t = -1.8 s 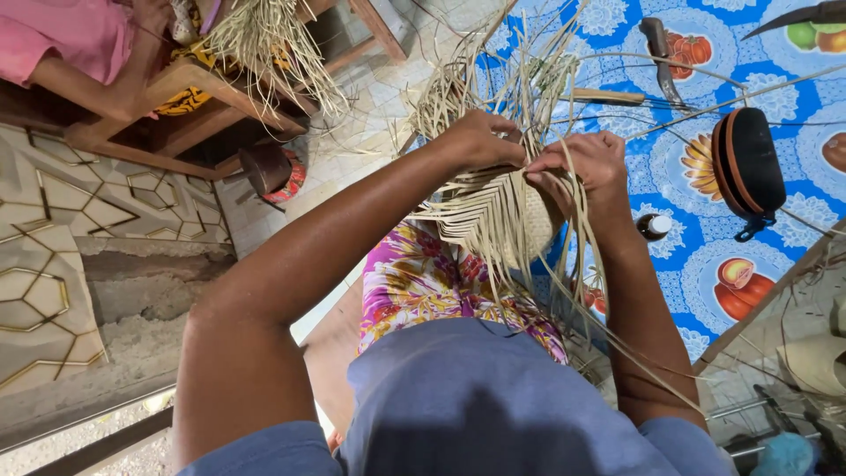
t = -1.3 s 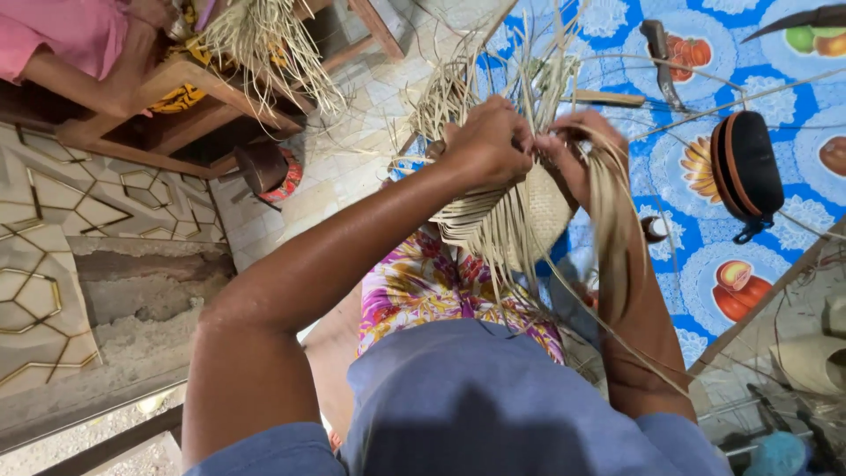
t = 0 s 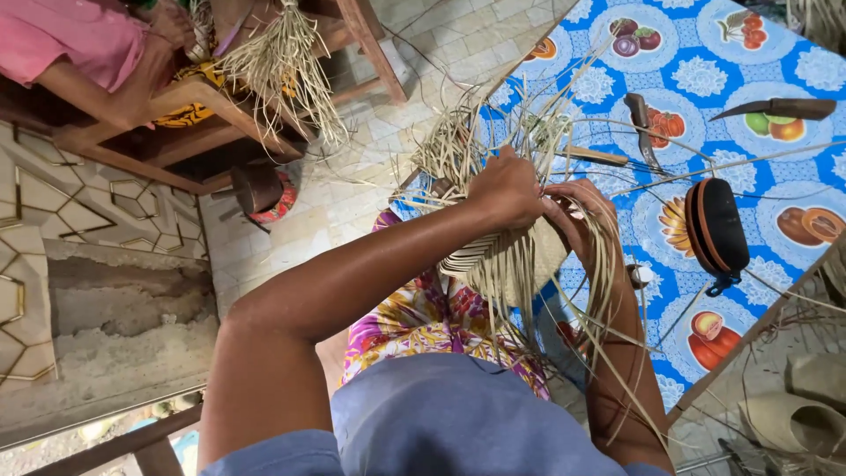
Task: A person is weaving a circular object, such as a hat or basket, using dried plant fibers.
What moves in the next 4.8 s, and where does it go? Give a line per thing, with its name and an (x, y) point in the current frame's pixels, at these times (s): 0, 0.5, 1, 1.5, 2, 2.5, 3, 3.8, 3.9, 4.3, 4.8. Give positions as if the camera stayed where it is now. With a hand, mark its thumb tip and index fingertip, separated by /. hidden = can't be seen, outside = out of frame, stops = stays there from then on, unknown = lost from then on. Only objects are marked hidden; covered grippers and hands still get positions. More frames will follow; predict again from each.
left hand: (534, 202)/(524, 204) (536, 206)/(524, 206) (547, 204)/(529, 198) (547, 207)/(528, 206) (557, 204)/(536, 198) (554, 209)/(535, 199) (566, 208)/(545, 200) (565, 201)/(544, 196) (570, 206)/(549, 194) (561, 203)/(542, 190) (568, 212)/(559, 202)
right hand: (538, 202)/(545, 192) (554, 220)/(554, 215) (544, 202)/(551, 194) (583, 211)/(579, 208) (556, 199)/(555, 194) (562, 210)/(561, 202) (560, 203)/(559, 202) (569, 198)/(568, 201) (564, 203)/(574, 202) (578, 212)/(579, 195) (570, 213)/(572, 202)

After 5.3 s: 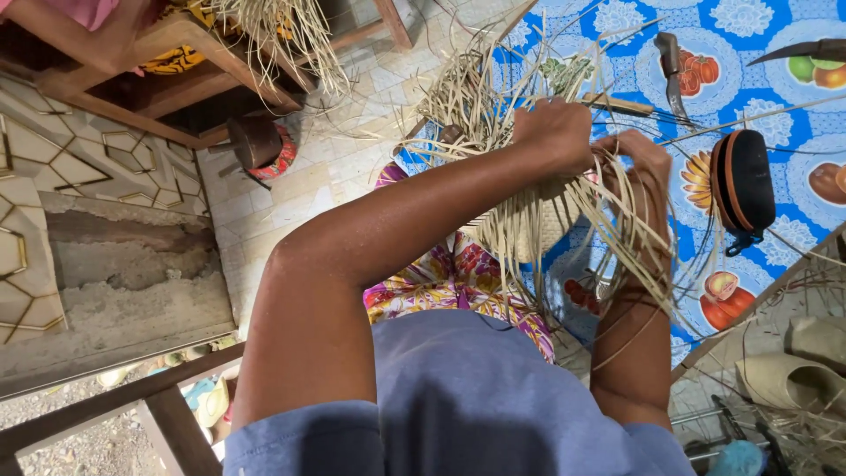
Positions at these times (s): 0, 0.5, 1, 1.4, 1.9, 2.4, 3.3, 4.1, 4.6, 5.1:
partly woven straw basket on a wooden mold: (529, 214) (530, 212) (531, 213) (531, 216) (526, 214) (520, 202) (526, 204) (560, 170) (571, 150) (550, 158)
left hand: (592, 154)/(574, 149) (593, 152)/(578, 144) (590, 156)/(578, 148) (595, 157)/(578, 159) (594, 151)/(580, 150) (593, 138)/(585, 146) (549, 35)/(535, 26) (587, 259)/(624, 213) (610, 236)/(642, 206) (639, 207)/(616, 156)
right hand: (592, 157)/(593, 164) (594, 160)/(603, 165) (599, 154)/(605, 149) (595, 171)/(607, 175) (586, 165)/(598, 151) (619, 196)/(619, 172) (600, 395)/(564, 397) (615, 163)/(594, 145) (603, 142)/(607, 155) (597, 142)/(605, 173)

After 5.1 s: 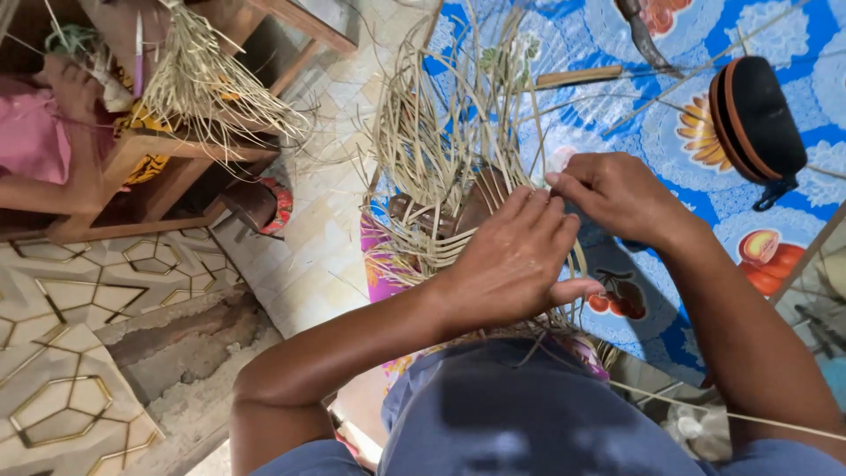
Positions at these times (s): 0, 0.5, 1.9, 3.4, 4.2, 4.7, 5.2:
partly woven straw basket on a wooden mold: (500, 225) (487, 238) (497, 255) (453, 283) (440, 292) (439, 296) (447, 265)
left hand: (603, 288)/(567, 219) (588, 302)/(564, 242) (454, 212)/(468, 210) (436, 249)/(442, 249) (377, 280)/(378, 284) (418, 253)/(419, 260) (409, 226)/(403, 229)
right hand: (551, 180)/(573, 206) (543, 194)/(556, 206) (536, 314)/(552, 221) (454, 298)/(455, 246) (458, 272)/(437, 244) (441, 303)/(429, 252) (438, 304)/(430, 242)

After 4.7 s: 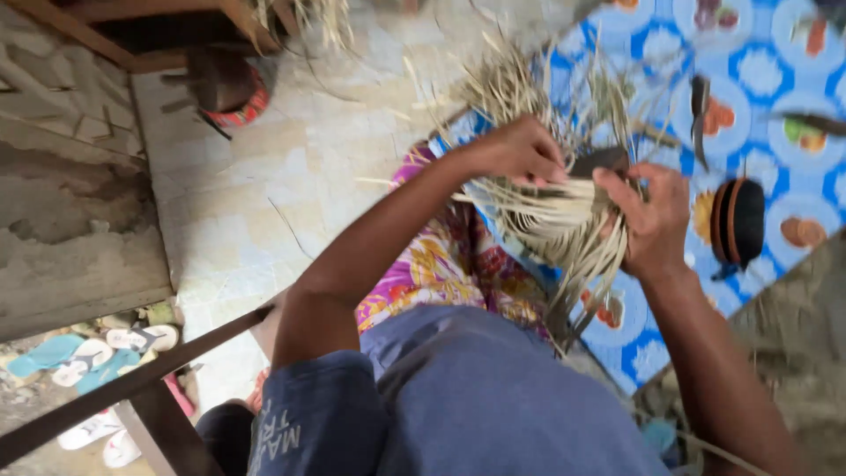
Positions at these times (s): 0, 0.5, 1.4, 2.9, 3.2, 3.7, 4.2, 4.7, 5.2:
partly woven straw basket on a wooden mold: (571, 218) (576, 199) (575, 200) (568, 211) (568, 209) (564, 207) (578, 205) (578, 209) (588, 211)
left hand: (562, 176)/(554, 184) (516, 162)/(509, 161) (522, 146)/(520, 146) (517, 153)/(519, 153) (518, 153)/(518, 154) (517, 153)/(517, 155) (511, 155)/(506, 164) stops
right hand: (596, 218)/(600, 172) (600, 216)/(600, 166) (607, 219)/(603, 172) (604, 217)/(600, 174) (601, 226)/(600, 175) (601, 223)/(600, 174) (602, 236)/(613, 173) (621, 262)/(613, 185) (667, 190)/(655, 185)

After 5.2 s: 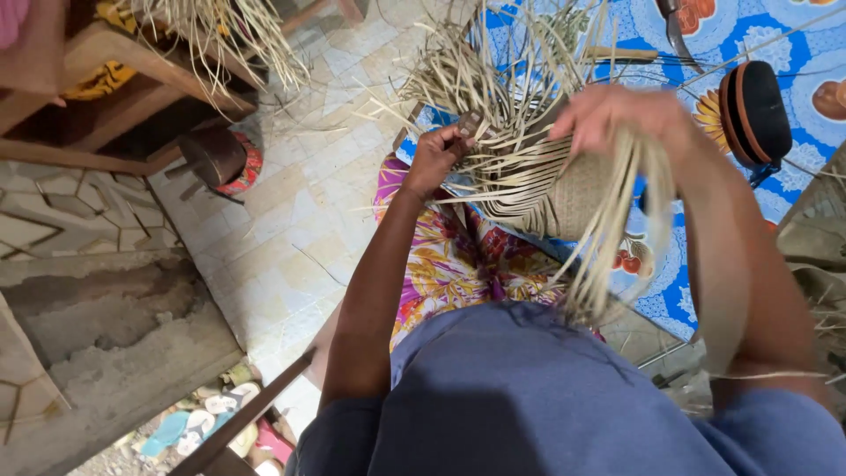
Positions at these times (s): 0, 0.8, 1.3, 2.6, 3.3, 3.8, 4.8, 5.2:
partly woven straw basket on a wooden mold: (553, 178) (585, 167) (581, 156) (571, 175) (576, 158) (558, 164) (570, 148) (576, 143)
small dark bottle with white cap: (686, 183) (686, 183) (686, 183) (677, 175) (634, 218) (648, 125) (669, 110) (680, 143)
left hand: (474, 139)/(467, 148) (663, 119)/(665, 125) (607, 107)/(625, 120) (588, 107)/(610, 123) (591, 90)/(613, 112) (585, 92)/(606, 118) (585, 87)/(605, 108) (584, 91)/(605, 108)
right hand: (607, 140)/(590, 141) (531, 83)/(544, 95) (582, 202)/(656, 93) (684, 149)/(678, 156) (634, 187)/(626, 196) (660, 83)/(646, 106) (672, 75)/(664, 89) (692, 99)/(680, 116)

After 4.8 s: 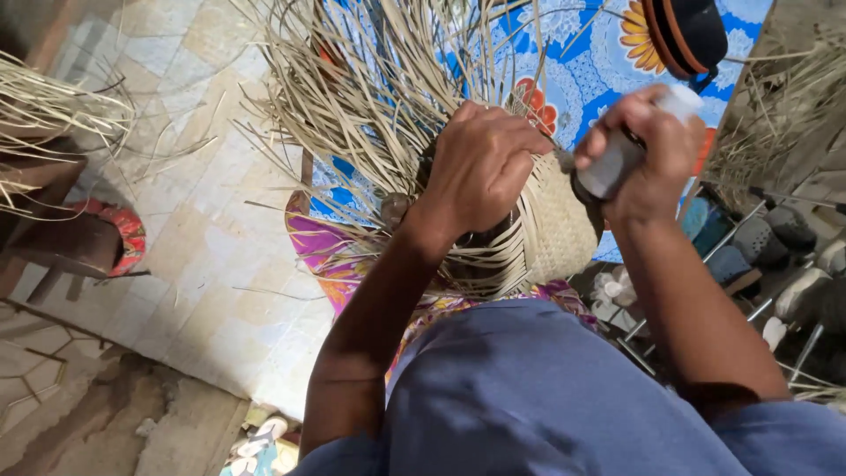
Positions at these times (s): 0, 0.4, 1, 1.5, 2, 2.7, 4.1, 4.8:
partly woven straw basket on a wooden mold: (529, 225) (533, 215) (534, 170) (531, 162) (530, 163) (528, 173) (527, 212) (522, 231)
small dark bottle with white cap: (629, 148) (652, 184) (629, 126) (624, 112) (632, 124) (589, 97) (637, 229) (599, 142)
left hand: (525, 151)/(550, 153) (524, 150)/(548, 149) (522, 138)/(541, 128) (516, 153)/(539, 122) (520, 154)/(539, 122) (523, 146)/(544, 130) (512, 148)/(542, 150) (513, 147)/(534, 152)
right hand: (629, 116)/(621, 131) (661, 147)/(647, 162) (628, 88)/(624, 101) (613, 78)/(608, 94) (626, 98)/(624, 101) (583, 67)/(580, 83) (641, 206)/(626, 210) (593, 101)/(583, 123)

